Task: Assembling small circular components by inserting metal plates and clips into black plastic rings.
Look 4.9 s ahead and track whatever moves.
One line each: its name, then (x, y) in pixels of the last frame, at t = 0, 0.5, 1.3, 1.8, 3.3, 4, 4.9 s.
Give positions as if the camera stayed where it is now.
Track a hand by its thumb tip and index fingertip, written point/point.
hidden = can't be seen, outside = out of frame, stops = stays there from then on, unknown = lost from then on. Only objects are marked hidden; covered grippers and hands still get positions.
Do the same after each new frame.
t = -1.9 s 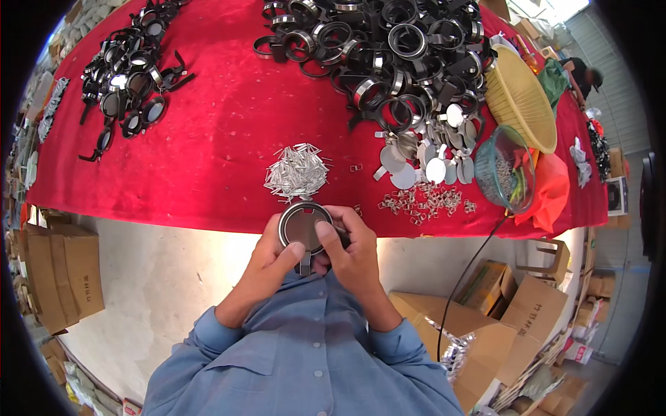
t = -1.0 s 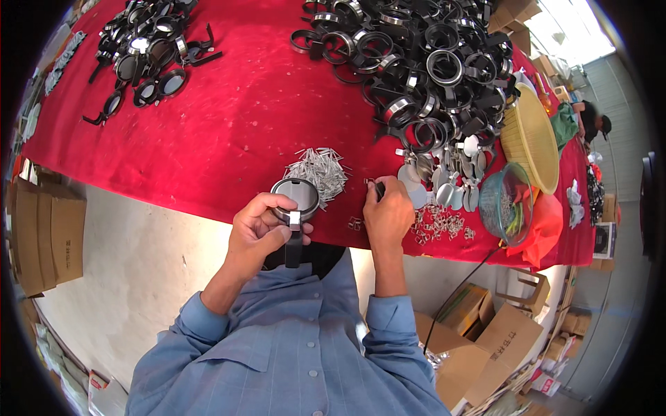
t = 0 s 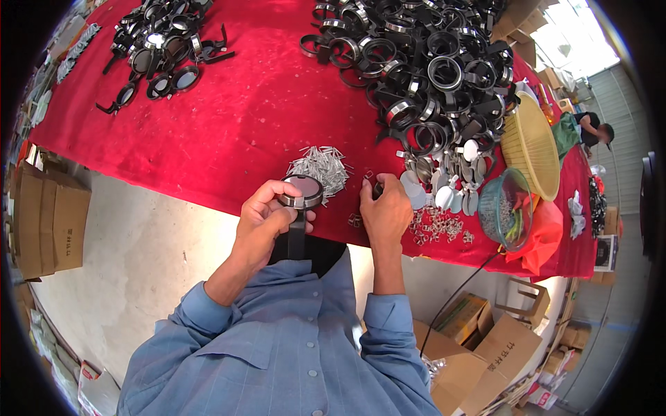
black ring with steel band and handle: (300, 194) (297, 189) (307, 200) (308, 200) (295, 203) (299, 200) (268, 184)
round metal plate with tab: (301, 188) (297, 181) (308, 192) (309, 192) (297, 192) (302, 190) (272, 183)
small black hand tool: (378, 189) (381, 184) (348, 225) (353, 213) (325, 222) (329, 223) (300, 216)
small wire spring clip: (368, 176) (368, 177) (318, 202) (315, 201) hidden hidden hidden
left hand: (290, 211)/(298, 194) (287, 203)/(295, 185) (299, 203)/(310, 190) (302, 204)/(312, 193) (284, 205)/(292, 191) (289, 205)/(296, 191) (294, 222)/(282, 204)
right hand: (369, 181)/(381, 178) (372, 176)/(382, 172) (328, 207)/(328, 197) (329, 201)/(333, 192) (305, 213)/(310, 195) (309, 217)/(315, 190) (275, 222)/(298, 220)

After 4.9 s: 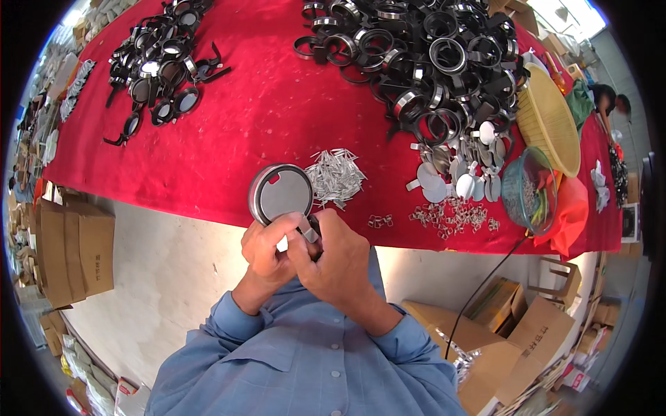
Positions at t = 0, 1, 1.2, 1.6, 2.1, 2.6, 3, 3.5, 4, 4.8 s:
black ring with steel band and handle: (281, 196) (289, 177) (234, 130) (192, 68) stops
round metal plate with tab: (284, 194) (292, 174) (233, 124) (192, 64) stops
black ring with steel band and handle: hidden hidden hidden hidden (406, 120) (322, 82) (298, 102) (304, 118) (320, 121) (343, 191)
round metal plate with tab: hidden hidden hidden hidden (393, 186) (392, 187) (393, 186) (391, 186) (391, 191) (357, 191)
small black hand tool: (314, 226) (347, 208) (407, 184) (408, 182) (414, 202) (406, 209) (406, 207) (409, 211) (409, 212) (375, 234)
left hand: (310, 232)/(294, 217) (313, 215)/(305, 185) (257, 153)/(248, 123) (366, 132)/(360, 108) (375, 121)/(375, 122) (264, 103)/(267, 87) (277, 107)/(262, 95) (271, 147)/(303, 123) (300, 130)/(293, 124) (348, 242)/(343, 212)
right hand: (290, 235)/(313, 230) (327, 212)/(343, 207) (388, 190)/(405, 185) (403, 183)/(412, 183) (406, 196)/(413, 196) (399, 202)/(407, 205) (399, 201)/(407, 204) (401, 203)/(409, 205) (400, 206)/(405, 204) (368, 231)/(372, 219)

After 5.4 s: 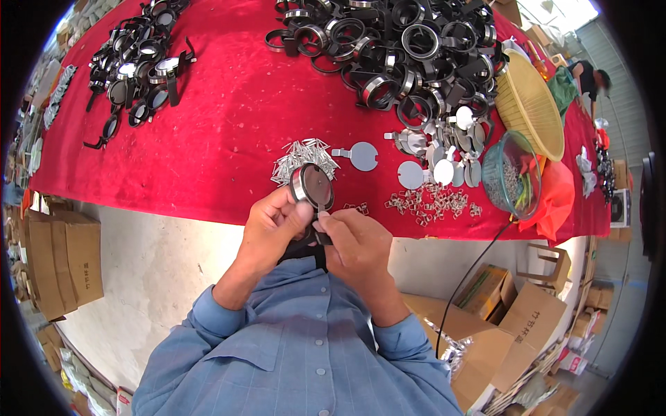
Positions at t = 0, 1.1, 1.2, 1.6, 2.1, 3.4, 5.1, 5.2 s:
black ring with steel band and handle: (310, 186) (321, 222) (321, 222) (319, 220) (320, 220) (252, 194) (278, 206) (278, 205)
round metal plate with tab: (316, 185) (318, 223) (319, 223) (319, 219) (320, 220) (252, 190) (278, 198) (279, 198)
small black hand tool: (325, 235) (366, 220) (365, 218) (362, 215) (364, 214) (383, 214) (326, 222) (324, 221)
small wire spring clip: hidden hidden hidden hidden hidden (366, 207) (287, 215) (285, 215)
left hand: (311, 213)/(313, 201) (297, 218)/(324, 213) (298, 219)/(325, 214) (308, 227)/(322, 218) (309, 231)/(321, 213) (242, 207)/(245, 200) (264, 206)/(272, 195) (265, 207)/(273, 195)
right hand: (327, 227)/(323, 217) (334, 223)/(336, 220) (337, 225)/(336, 222) (337, 215)/(333, 210) (329, 214)/(338, 200) (375, 208)/(376, 198) (297, 214)/(300, 210) (291, 215)/(294, 211)

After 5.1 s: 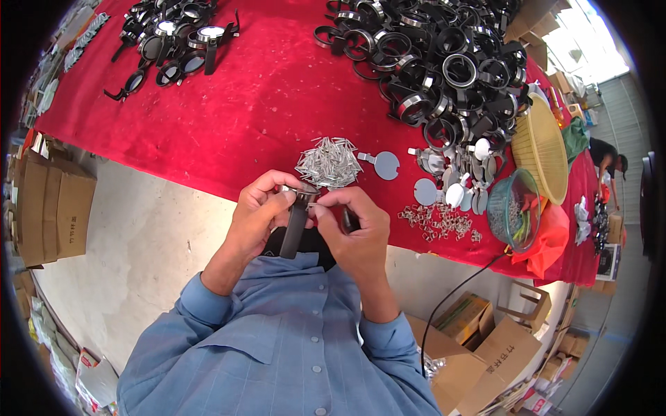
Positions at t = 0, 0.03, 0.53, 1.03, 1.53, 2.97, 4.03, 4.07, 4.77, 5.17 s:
black ring with steel band and handle: (301, 194) (302, 194) (294, 184) (267, 169) (272, 172) (289, 175) (256, 163) (256, 160) (198, 19) hidden
round metal plate with tab: (303, 187) (304, 188) (297, 177) (270, 162) (273, 165) (290, 170) (258, 162) (259, 160) (199, 17) hidden
small black hand tool: (349, 219) (347, 218) (347, 200) (325, 140) (325, 149) (323, 205) hidden hidden (363, 162) (398, 175)
small wire spring clip: (311, 205) (310, 204) (307, 187) hidden hidden hidden hidden hidden hidden hidden
left hand: (287, 192)/(296, 183) (289, 193)/(298, 183) (287, 188)/(295, 175) (264, 182)/(267, 164) (259, 178)/(264, 165) (280, 196)/(281, 178) (280, 194)/(267, 181) (280, 193)/(268, 178) (220, 34)/(224, 5) (310, 60)/(312, 48)
right hand: (321, 206)/(326, 203) (315, 206)/(320, 202) (321, 191)/(323, 185) (323, 143)/(326, 137) (316, 140)/(317, 131) (299, 195)/(302, 185) (268, 199)/(285, 202) (268, 197)/(285, 201) (365, 168)/(370, 157) (383, 165)/(390, 162)

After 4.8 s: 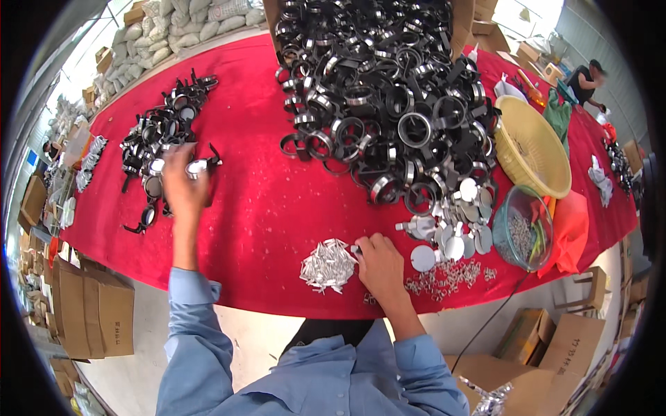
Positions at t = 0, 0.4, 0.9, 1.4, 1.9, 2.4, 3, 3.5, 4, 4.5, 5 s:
black ring with steel band and handle: (291, 145) (284, 149) (264, 192) (325, 273) (318, 279) (314, 293) (328, 301) (335, 311) (285, 280) (270, 273) (272, 272)
round metal plate with tab: (370, 243) (367, 241) (382, 244) (337, 256) (326, 274) (316, 290) (328, 298) (334, 308) (284, 277) (270, 268) (273, 268)
small black hand tool: (357, 250) (387, 254) (402, 270) (367, 302) (344, 314) (363, 303) (357, 299) (397, 293) (430, 286) (402, 260) (405, 231)
left hand: (200, 172)/(193, 147) (285, 168)/(282, 156) (252, 181)/(270, 182) (324, 293)/(333, 273) (319, 298)/(326, 286) (305, 302)/(321, 286) (319, 310)/(331, 294) (328, 343)/(335, 323) (280, 297)/(282, 285) (262, 284)/(265, 272) (273, 290)/(273, 276)
right hand: (360, 254)/(361, 243) (371, 250)/(376, 245) (397, 266)/(399, 263) (354, 295)/(360, 289) (342, 310)/(343, 305) (344, 297)/(346, 291) (343, 298)/(335, 303) (353, 299)/(349, 309) (411, 280)/(412, 273) (390, 255)/(393, 246) (392, 226)/(391, 219)

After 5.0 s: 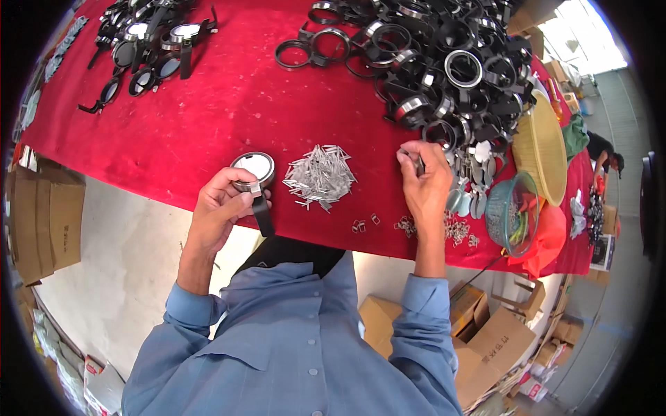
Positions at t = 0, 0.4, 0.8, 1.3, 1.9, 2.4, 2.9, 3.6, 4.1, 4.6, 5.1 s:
black ring with steel band and handle: (253, 172) (248, 171) (251, 172) (250, 174) (261, 178) (263, 181) (290, 192) (299, 199) (287, 186) (277, 182) (277, 185)
round metal plate with tab: (253, 166) (248, 167) (252, 168) (250, 169) (262, 174) (263, 177) (292, 184) (302, 192) (288, 180) (278, 176) (278, 179)
small black hand tool: (418, 165) (396, 187) (385, 220) (405, 195) (391, 190) (400, 194) (387, 208) (363, 223) (392, 185) (394, 203) (377, 207)
small wire spring clip: (375, 219) (375, 219) (372, 217) (378, 181) (374, 183) (378, 188) (353, 196) hidden hidden hidden hidden
left hand: (247, 195)/(250, 177) (242, 192)/(246, 176) (244, 194)/(248, 178) (242, 195)/(247, 179) (250, 197)/(256, 181) (252, 199)/(258, 185) (276, 202)/(285, 187) (290, 204)/(299, 191) (276, 197)/(281, 180) (262, 191)/(269, 176) (262, 198)/(269, 180)
right hand: (405, 155)/(407, 148) (390, 179)/(395, 173) (378, 214)/(379, 207) (397, 187)/(398, 175) (380, 184)/(390, 181) (383, 189)/(397, 184) (357, 199)/(361, 196) (341, 207)/(343, 196) (374, 180)/(391, 166) (379, 195)/(387, 188) (365, 200)/(372, 197)

